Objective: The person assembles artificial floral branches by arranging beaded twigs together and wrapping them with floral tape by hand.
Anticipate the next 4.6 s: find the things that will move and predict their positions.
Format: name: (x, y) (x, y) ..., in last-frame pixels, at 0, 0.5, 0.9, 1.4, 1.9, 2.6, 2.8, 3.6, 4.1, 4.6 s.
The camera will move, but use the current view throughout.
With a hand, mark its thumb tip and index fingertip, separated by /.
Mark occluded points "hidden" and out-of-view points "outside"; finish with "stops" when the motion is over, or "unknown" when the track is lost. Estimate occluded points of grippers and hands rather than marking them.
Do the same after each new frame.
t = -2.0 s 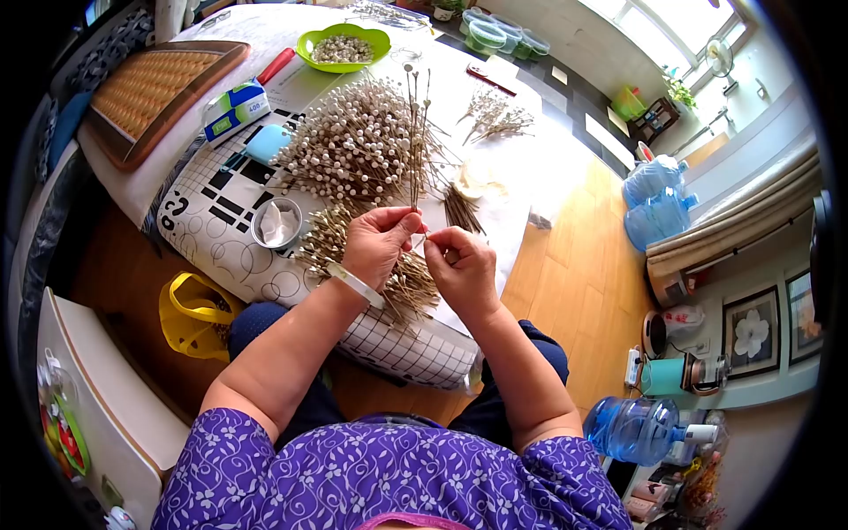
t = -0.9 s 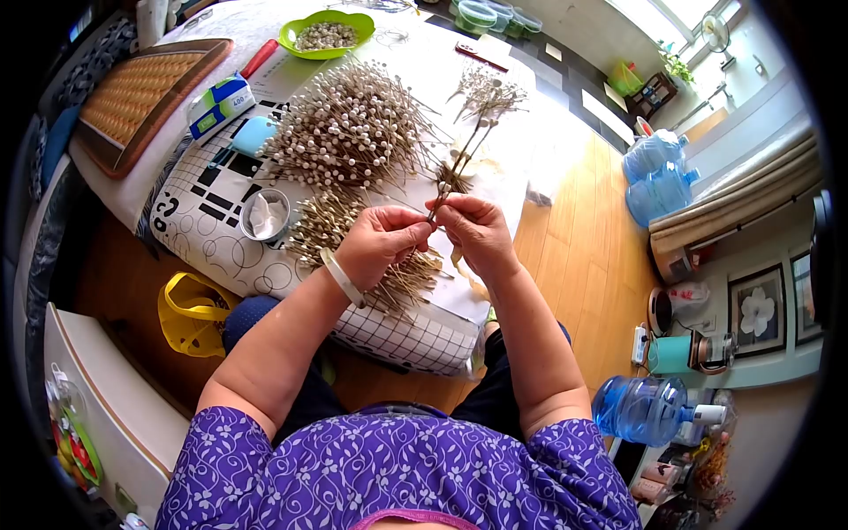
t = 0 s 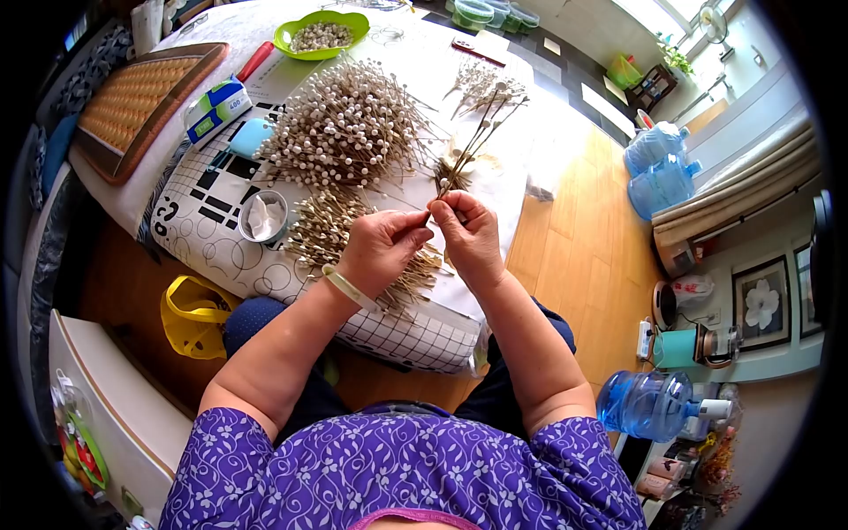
branch of white-beaded twigs: (465, 155) (466, 152) (451, 165) (469, 166) (453, 161) (442, 150) (444, 149) (482, 172) (470, 163) (475, 167)
strip of tan floral tape: (447, 265) (441, 260) (461, 279) (456, 285) (470, 276) hidden hidden (469, 274) (457, 266) (468, 272)
left hand: (426, 231)/(428, 220) (420, 222)/(426, 226) (420, 224)/(425, 231) (437, 235)/(448, 242) (423, 229)/(434, 233) (415, 217)/(426, 222) (415, 215)/(426, 223) (427, 232)/(433, 241) (426, 227)/(431, 235) (430, 226)/(437, 211)
right hand: (432, 205)/(432, 209) (430, 207)/(427, 209) (511, 198)/(449, 188) (508, 224)/(470, 176) (553, 211)/(495, 170) (435, 236)/(432, 232) (438, 235)/(433, 231) (444, 225)/(440, 225) (440, 219)/(435, 220) (444, 214)/(438, 218)

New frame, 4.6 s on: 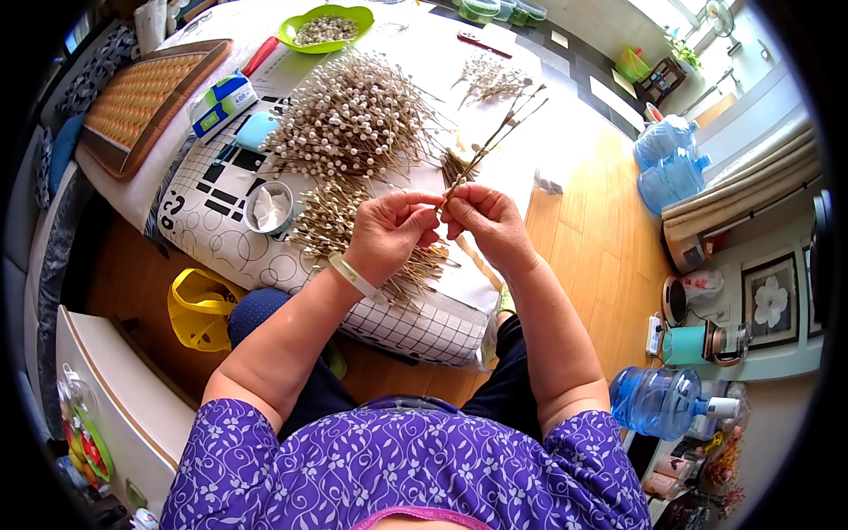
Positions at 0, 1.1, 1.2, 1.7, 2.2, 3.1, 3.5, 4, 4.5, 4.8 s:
branch of white-beaded twigs: (481, 154) (481, 163) (486, 161) (488, 161) (486, 163) (483, 162) (477, 160) (439, 162) (445, 158) (430, 155)
strip of tan floral tape: (474, 261) (478, 267) (473, 263) (472, 257) (475, 264) (478, 263) (485, 269) (487, 278) hidden hidden
left hand: (435, 214)/(443, 199) (439, 216)/(439, 222) (435, 216)/(435, 221) (435, 213)/(443, 224) (438, 223)/(436, 228) (441, 223)/(443, 229) (443, 228)/(439, 232) (442, 222)/(444, 225) (440, 216)/(436, 218) (440, 216)/(437, 213)
right hand: (450, 202)/(443, 206) (450, 205)/(447, 210) (449, 204)/(445, 210) (451, 206)/(450, 213) (450, 209)/(449, 213) (449, 211)/(448, 219) (451, 215)/(448, 221) (439, 227)/(438, 231) (431, 231)/(440, 237) (430, 231)/(431, 235)

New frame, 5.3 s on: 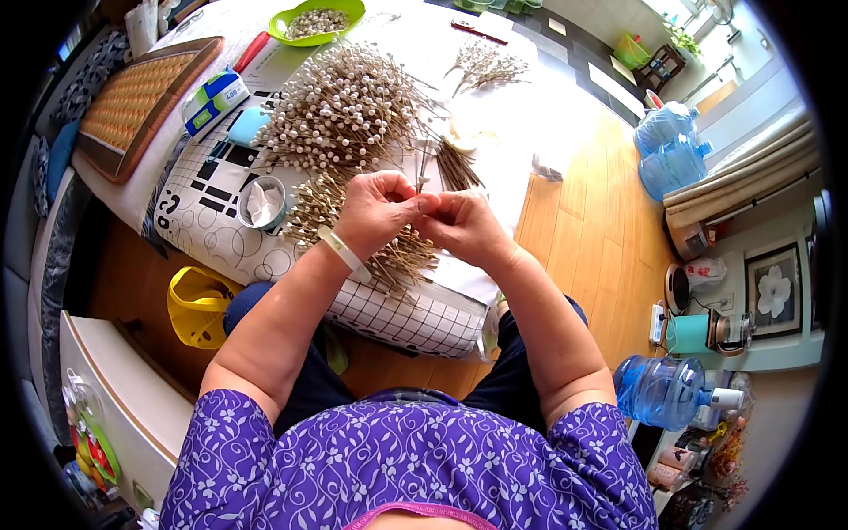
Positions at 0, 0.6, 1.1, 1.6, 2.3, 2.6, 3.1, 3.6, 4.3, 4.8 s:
branch of white-beaded twigs: (423, 148) (417, 135) (431, 131) (429, 128) (466, 133) (458, 122) (397, 101) (438, 114) (512, 195) (556, 313)
strip of tan floral tape: hidden hidden hidden hidden (455, 236) (460, 245) (438, 233) (432, 247) (453, 290) (470, 357)
left hand: (426, 199)/(419, 202) (426, 197)/(425, 198) (423, 196)/(429, 196) (429, 198)/(434, 194) (436, 207)/(441, 209) (428, 206)/(435, 212) (391, 176)/(399, 182) (405, 196)/(415, 201) (444, 270)/(450, 274) (472, 350)/(475, 349)
right hand: (416, 221)/(418, 227) (421, 215)/(420, 221) (424, 215)/(426, 223) (428, 207)/(428, 213) (444, 184)/(443, 190) (433, 182)/(430, 186) (415, 121)/(416, 117) (380, 110)/(389, 116) (422, 42)/(418, 42) (450, 205)/(454, 215)

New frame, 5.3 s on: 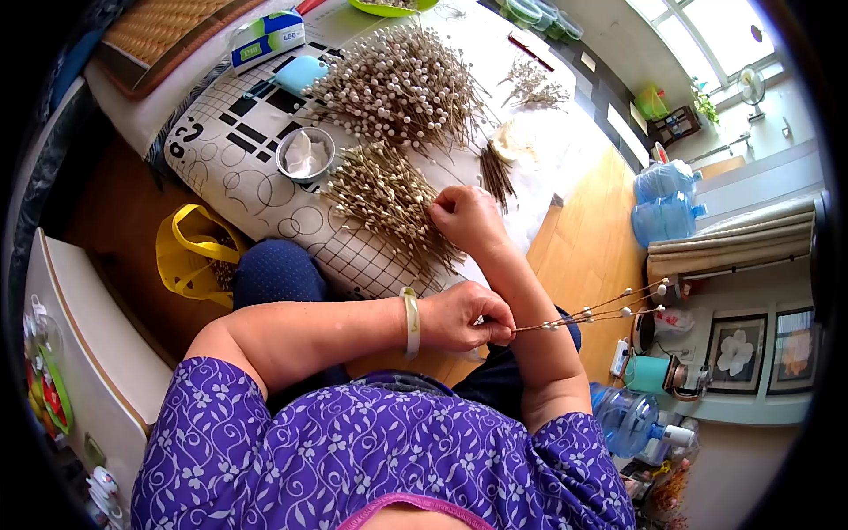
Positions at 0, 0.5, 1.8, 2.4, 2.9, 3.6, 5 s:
branch of white-beaded twigs: (586, 315) (586, 316) (575, 348) (574, 343) (570, 262) (580, 288) (575, 284)
small sprig of white-beaded twigs: hidden hidden (490, 246) (493, 239) (524, 196) (541, 210) (534, 210)
strip of tan floral tape: hidden hidden hidden hidden (502, 312) (512, 326) (511, 326)
left hand: (508, 336)/(506, 335) (507, 337)/(506, 337) (500, 357)/(500, 354) (500, 353)/(501, 350) (501, 290)/(507, 287) (507, 299)/(510, 299) (503, 294)/(508, 294)
right hand: (436, 204)/(443, 204) (422, 213)/(432, 209) (497, 240)/(500, 244) (493, 251)/(499, 255) (503, 240)/(505, 242) (533, 235)/(533, 234) (520, 255)/(511, 242)

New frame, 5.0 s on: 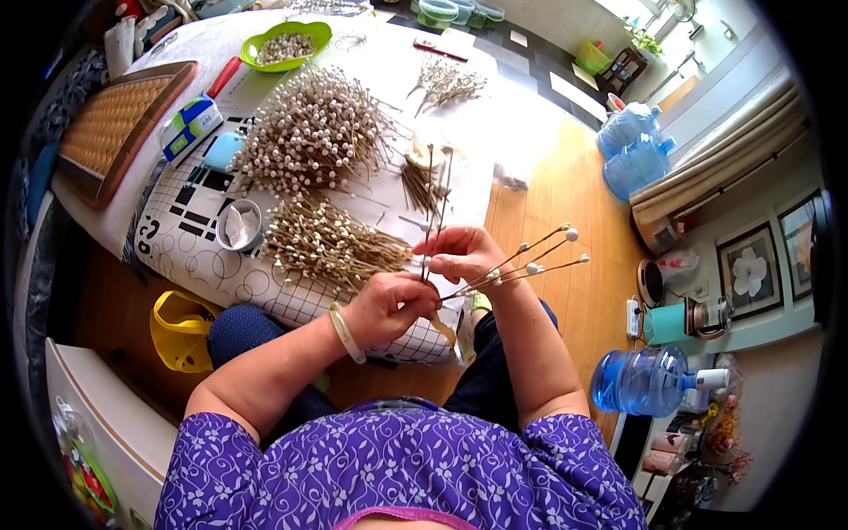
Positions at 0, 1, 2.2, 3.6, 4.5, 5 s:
branch of white-beaded twigs: (505, 272) (503, 261) (451, 201) (450, 199) (444, 200) (454, 201)
small sprig of white-beaded twigs: (435, 212) (455, 209) (424, 181) (436, 176) (437, 176) (446, 176)
strip of tan floral tape: (447, 333) (434, 325) (430, 298) stops
left hand: (430, 304)/(434, 303) (425, 296)/(428, 300) (400, 255)/(409, 259) (403, 248)/(408, 253) stops
right hand: (431, 262)/(423, 251) (424, 265)/(422, 260) (416, 247)/(413, 243) (432, 221)/(426, 221) stops

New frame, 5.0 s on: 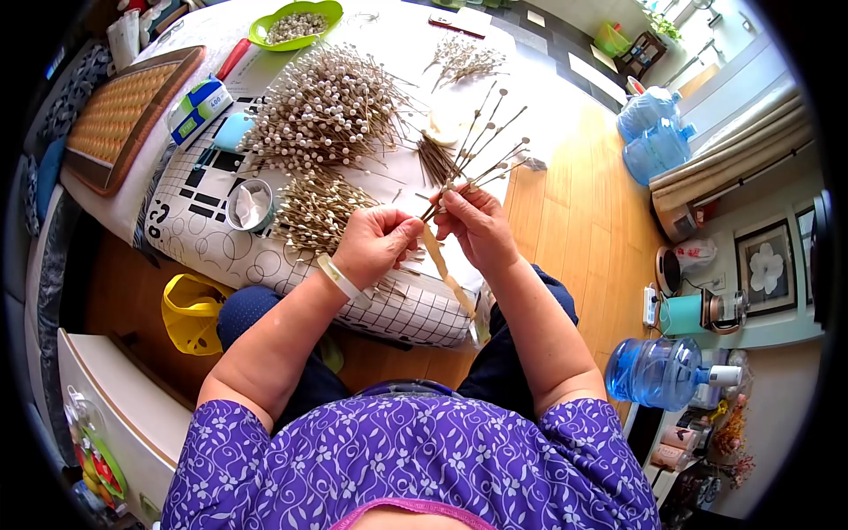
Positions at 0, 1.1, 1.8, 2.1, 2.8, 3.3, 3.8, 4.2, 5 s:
branch of white-beaded twigs: (473, 178) (423, 124) (420, 122) (419, 121) (413, 114) (403, 112) (405, 106) (402, 107) (405, 119)
small sprig of white-beaded twigs: (465, 151) (411, 103) (409, 103) (409, 103) (405, 99) (397, 96) (396, 91) (394, 90) (396, 105)
strip of tan floral tape: (445, 274) (425, 237) (424, 242) (423, 244) (417, 238) (412, 227) (413, 233) (415, 229) (416, 241)
left hand: (420, 225)/(422, 231) (372, 185)/(377, 190) unknown
right hand: (450, 195)/(441, 199) (458, 162)/(464, 161) (460, 171)/(461, 173) (418, 174)/(431, 172) (480, 123)/(479, 127) (449, 106)/(451, 108) (483, 101)/(479, 102) (463, 102)/(459, 101) (441, 186)/(440, 186)

